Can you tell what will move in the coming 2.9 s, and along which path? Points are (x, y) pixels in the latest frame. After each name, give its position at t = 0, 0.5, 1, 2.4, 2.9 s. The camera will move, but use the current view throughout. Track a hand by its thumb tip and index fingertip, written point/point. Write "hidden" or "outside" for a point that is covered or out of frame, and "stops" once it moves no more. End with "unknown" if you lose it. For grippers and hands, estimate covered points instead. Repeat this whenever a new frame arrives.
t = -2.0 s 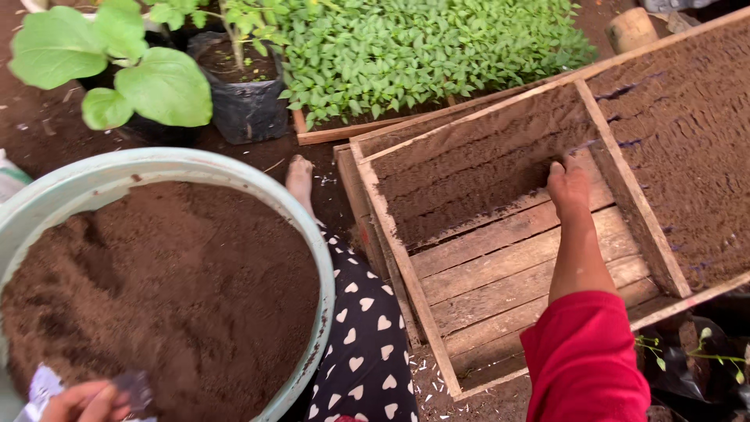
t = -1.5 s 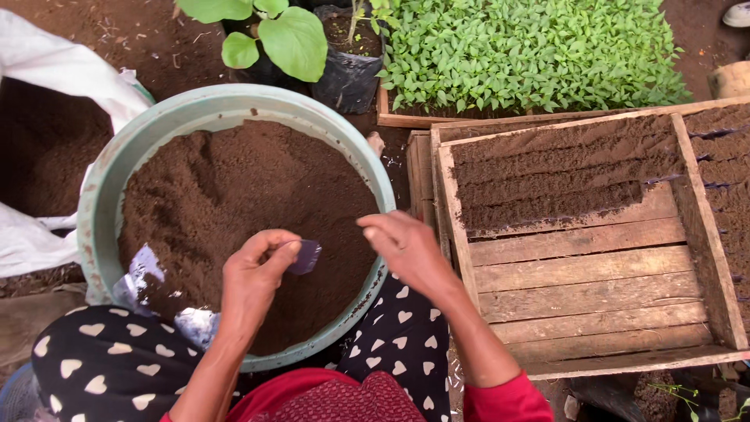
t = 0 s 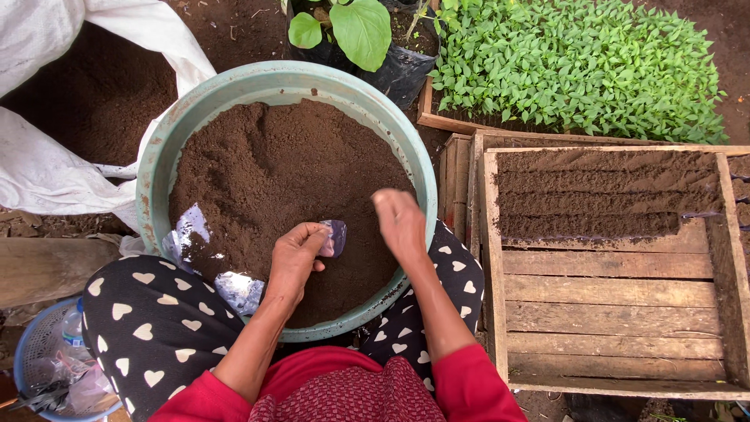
small purple plastic seedling bag: (332, 238) (331, 232) (329, 241) (301, 221) (304, 226)
left hand: (326, 233)/(331, 233) (323, 235)/(323, 234) (316, 236)/(317, 239) (284, 220)/(285, 199) (291, 222)/(299, 207)
right hand: (377, 198)/(375, 197) (355, 204)/(351, 212) (330, 165)/(320, 168) (322, 243)/(318, 224) (315, 226)/(302, 210)

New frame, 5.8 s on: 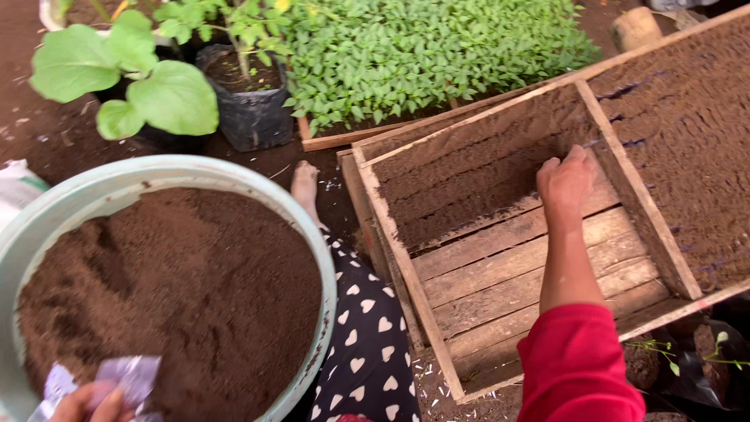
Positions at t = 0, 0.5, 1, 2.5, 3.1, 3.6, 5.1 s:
small purple plastic seedling bag: (129, 380) (195, 353) (179, 372) (177, 351) (180, 352) hidden (165, 352)
left hand: (105, 386)/(116, 381) (178, 358)/(179, 358) (177, 369)/(172, 366) (169, 356)/(180, 355) (167, 353)/(176, 347) (187, 351)/(190, 352) (157, 356)/(167, 335)
right hand: (551, 170)/(560, 163) (265, 314)/(255, 304) (206, 359)/(202, 361) (209, 267)/(221, 262) (198, 287)/(198, 298) (126, 298)/(124, 315) (180, 355)/(168, 342)

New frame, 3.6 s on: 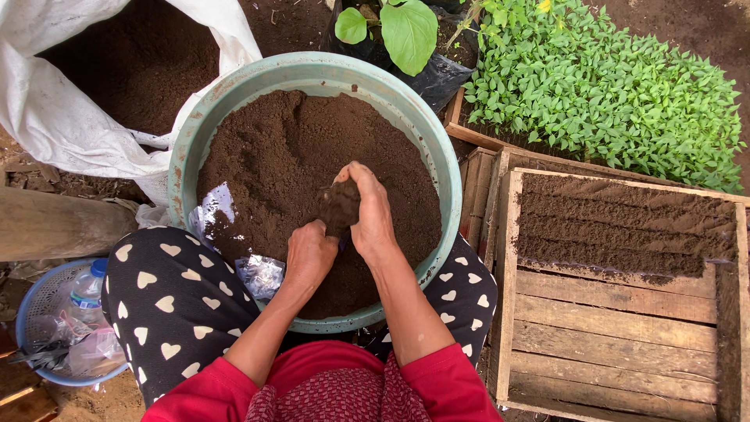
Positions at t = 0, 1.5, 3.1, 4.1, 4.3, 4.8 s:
small purple plastic seedling bag: hidden (341, 224) (713, 293) hidden hidden hidden
small purple plastic seedling bag: hidden hidden hidden (329, 246) (382, 235) (385, 250)
left hand: (331, 234)/(328, 236) (329, 224)/(333, 213) unknown
right hand: (354, 167)/(342, 178) (363, 232)/(357, 217) (695, 294)/(708, 287) (611, 241)/(615, 232) (508, 238)/(498, 225) (411, 247)/(407, 247)

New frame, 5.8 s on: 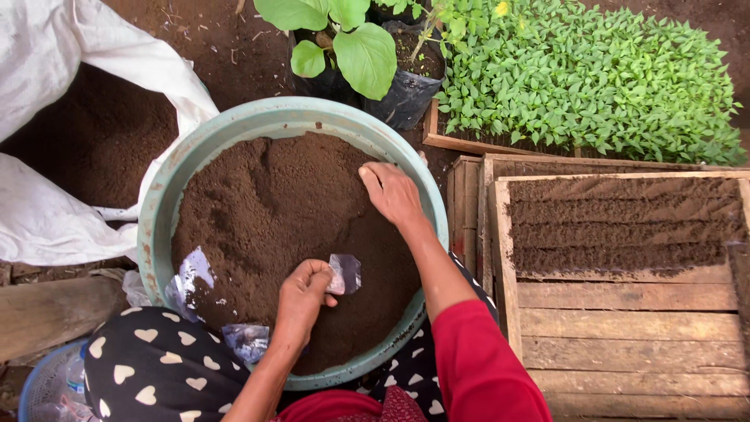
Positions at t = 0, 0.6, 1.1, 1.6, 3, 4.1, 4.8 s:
small purple plastic seedling bag: (343, 274) (338, 273) (353, 283) (359, 289) (346, 282) (359, 288) (697, 290)
left hand: (328, 272)/(332, 276) (331, 275)/(331, 272) (351, 283)/(347, 279) (348, 278)/(351, 273) (328, 278)/(331, 259) (351, 301)/(353, 284) unknown
right hand: (365, 171)/(363, 169) (346, 249)/(351, 232) (362, 252)/(372, 250) (365, 223)/(360, 218) (365, 289)/(357, 265) (349, 296)/(356, 274) (689, 291)/(697, 281)

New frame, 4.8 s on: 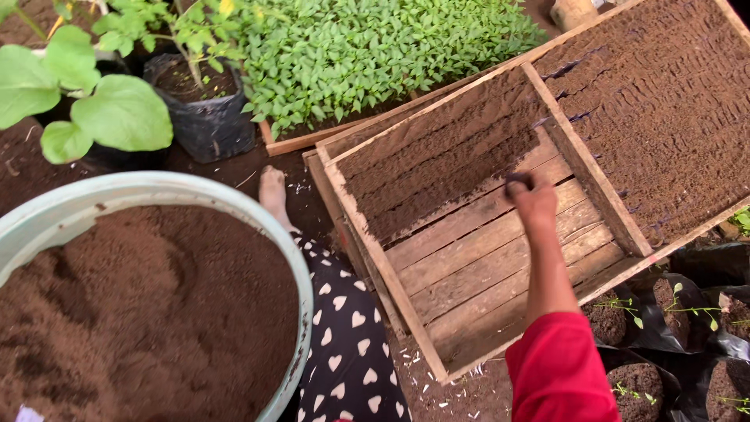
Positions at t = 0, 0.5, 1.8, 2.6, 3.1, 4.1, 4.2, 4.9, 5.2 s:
right hand: (512, 187)/(516, 175) (540, 142)/(540, 138) (522, 141)/(526, 134) (515, 145)/(524, 136) (527, 159)/(548, 156) (378, 247)/(391, 229) (307, 284)/(311, 256) (222, 370)/(210, 322) (175, 416)/(169, 406)

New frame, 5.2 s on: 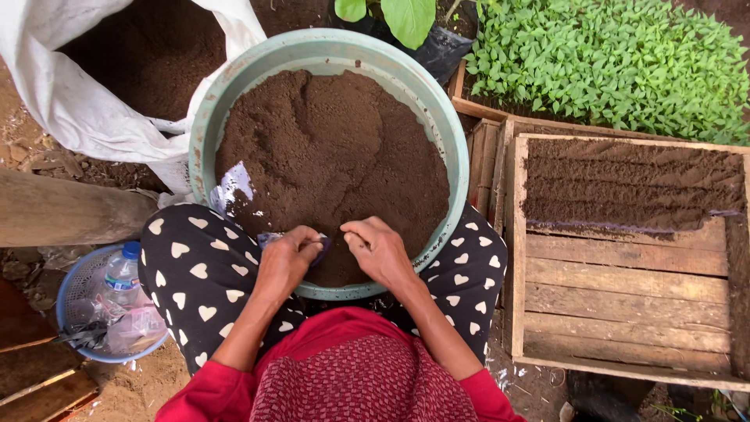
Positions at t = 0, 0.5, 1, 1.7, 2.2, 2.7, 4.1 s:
small purple plastic seedling bag: (320, 246) (330, 232) (331, 236) (337, 226) (355, 227) (381, 212) (373, 224)
left hand: (322, 247)/(320, 239) (329, 241)/(328, 235) (327, 239)/(331, 236) (332, 227)/(339, 228) (348, 222)/(350, 224) (374, 210)/(376, 213) (359, 222)/(365, 216)
right hand: (346, 236)/(343, 227) (345, 236)/(339, 237) (338, 231)/(331, 230) (327, 235)/(334, 237) (390, 197)/(405, 197) (416, 170)/(406, 172) (404, 205)/(396, 198)

